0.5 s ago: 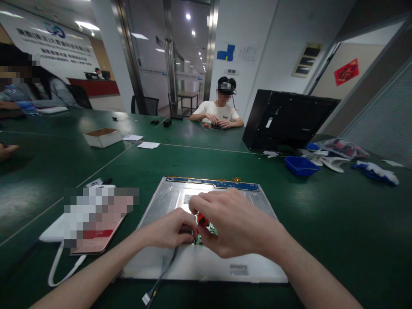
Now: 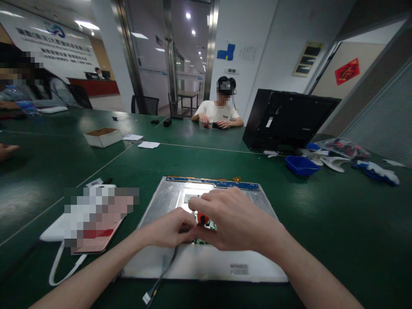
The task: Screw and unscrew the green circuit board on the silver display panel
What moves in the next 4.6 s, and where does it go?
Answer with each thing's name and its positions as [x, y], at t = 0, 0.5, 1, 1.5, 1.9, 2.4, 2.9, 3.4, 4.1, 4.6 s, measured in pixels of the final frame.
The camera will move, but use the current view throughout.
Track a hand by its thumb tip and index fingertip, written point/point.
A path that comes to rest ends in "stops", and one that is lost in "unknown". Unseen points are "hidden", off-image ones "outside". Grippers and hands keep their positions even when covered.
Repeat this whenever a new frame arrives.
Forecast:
right hand: [197, 227]/[202, 219] [196, 223]/[202, 217] [198, 221]/[202, 215] [202, 221]/[202, 213] [203, 221]/[202, 213] [199, 223]/[199, 214] stops

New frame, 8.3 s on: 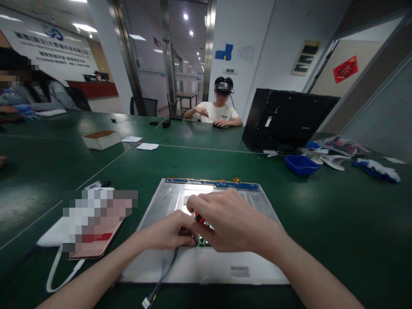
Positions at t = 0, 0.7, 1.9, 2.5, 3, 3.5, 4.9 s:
orange and black screwdriver: [200, 219] [201, 218] [200, 220] [200, 218] [208, 208] [213, 202] hidden
right hand: [197, 225]/[199, 218] [191, 222]/[199, 215] [195, 228]/[198, 220] [192, 224]/[197, 216] [198, 215]/[202, 204] [200, 210]/[206, 194] unknown

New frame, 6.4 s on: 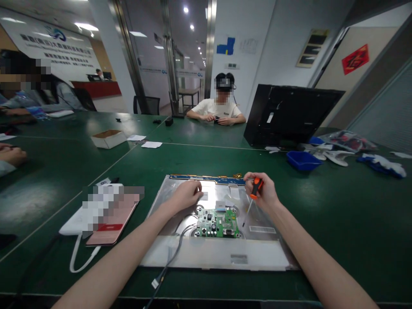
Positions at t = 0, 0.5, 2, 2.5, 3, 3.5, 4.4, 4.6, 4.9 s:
orange and black screwdriver: [255, 191] [261, 191] [263, 190] [265, 188] [264, 184] [264, 177] [268, 175] [257, 182] [248, 186]
left hand: [202, 193]/[200, 193] [206, 196]/[209, 197] [235, 212]/[236, 209] [234, 210]/[235, 209] [235, 213]/[235, 210] [235, 212]/[235, 210] [232, 210]/[235, 210] stops
right hand: [254, 174]/[248, 180] [262, 175]/[255, 179] [265, 174]/[258, 178] [268, 173]/[261, 176] [269, 170]/[263, 174] [273, 167]/[266, 173] [262, 174]/[267, 165] [251, 186]/[264, 166] [242, 194]/[247, 174]

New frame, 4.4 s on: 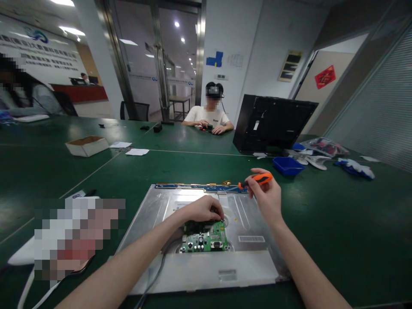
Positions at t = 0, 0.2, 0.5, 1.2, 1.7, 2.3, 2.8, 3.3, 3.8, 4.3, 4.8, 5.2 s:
orange and black screwdriver: [254, 182] [244, 189] [235, 194] [235, 195] [231, 195] stops
right hand: [248, 181]/[253, 171] [238, 194]/[250, 173] [230, 202]/[234, 182] [227, 200]/[233, 183] [229, 202]/[230, 181] stops

